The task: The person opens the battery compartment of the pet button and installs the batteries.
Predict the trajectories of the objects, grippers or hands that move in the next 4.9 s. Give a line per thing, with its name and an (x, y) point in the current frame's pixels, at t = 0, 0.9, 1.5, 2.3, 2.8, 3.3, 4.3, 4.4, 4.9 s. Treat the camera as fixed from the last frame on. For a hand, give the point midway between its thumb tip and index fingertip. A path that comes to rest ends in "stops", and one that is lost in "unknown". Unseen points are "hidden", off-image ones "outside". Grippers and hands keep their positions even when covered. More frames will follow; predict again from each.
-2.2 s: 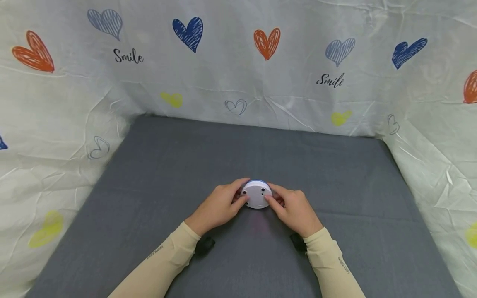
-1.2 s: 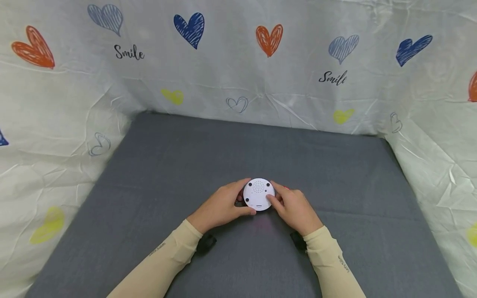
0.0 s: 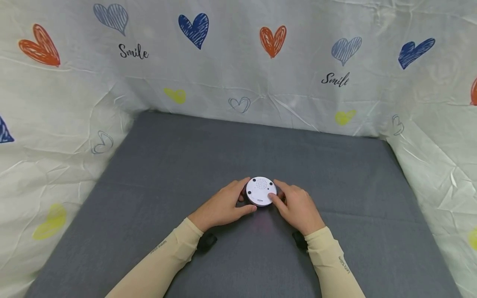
right hand: (257, 187) (244, 191) (244, 194) (244, 195) (244, 194) (243, 197) (246, 201) stops

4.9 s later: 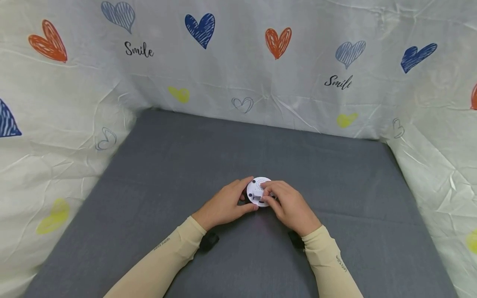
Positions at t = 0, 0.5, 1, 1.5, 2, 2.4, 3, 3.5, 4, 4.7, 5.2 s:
orange and black battery: hidden hidden (291, 190) (291, 190) (292, 187) (291, 189) (268, 198) (263, 198) stops
white battery cover: (262, 194) (283, 190) (310, 200) hidden hidden hidden (315, 205) stops
right hand: (250, 197) (271, 194) (297, 203) (287, 193) (280, 190) (278, 191) (258, 198) (253, 199) (256, 186) (256, 187) (255, 190)

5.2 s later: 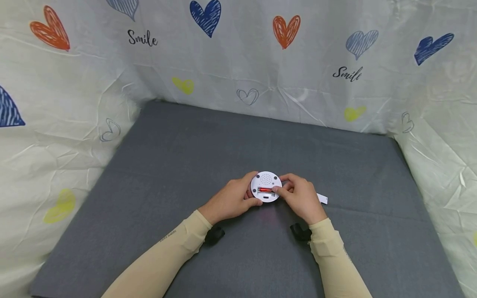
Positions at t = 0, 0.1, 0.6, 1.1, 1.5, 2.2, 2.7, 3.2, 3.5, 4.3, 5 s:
orange and black battery: hidden hidden hidden hidden hidden hidden (290, 187) (275, 182) (263, 187) (264, 187) (267, 190)
right hand: (261, 183) (261, 184) (259, 185) (258, 184) (258, 183) (274, 184) (273, 186) (260, 183) (247, 187) (247, 183) (253, 181)

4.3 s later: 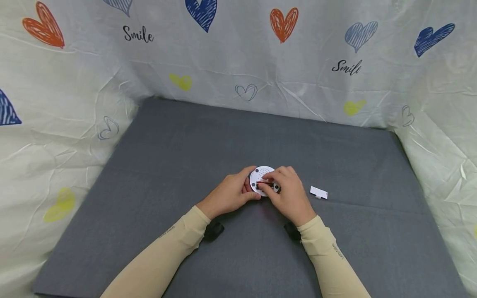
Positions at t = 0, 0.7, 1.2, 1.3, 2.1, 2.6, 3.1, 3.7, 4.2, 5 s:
white battery cover: (319, 193) (319, 193) (319, 193) (319, 193) (317, 197) (318, 194) (290, 187) (258, 191) stops
right hand: (247, 181) (253, 178) (254, 180) (253, 180) (302, 198) (303, 198) (277, 191) (250, 193) (248, 194) (253, 178)

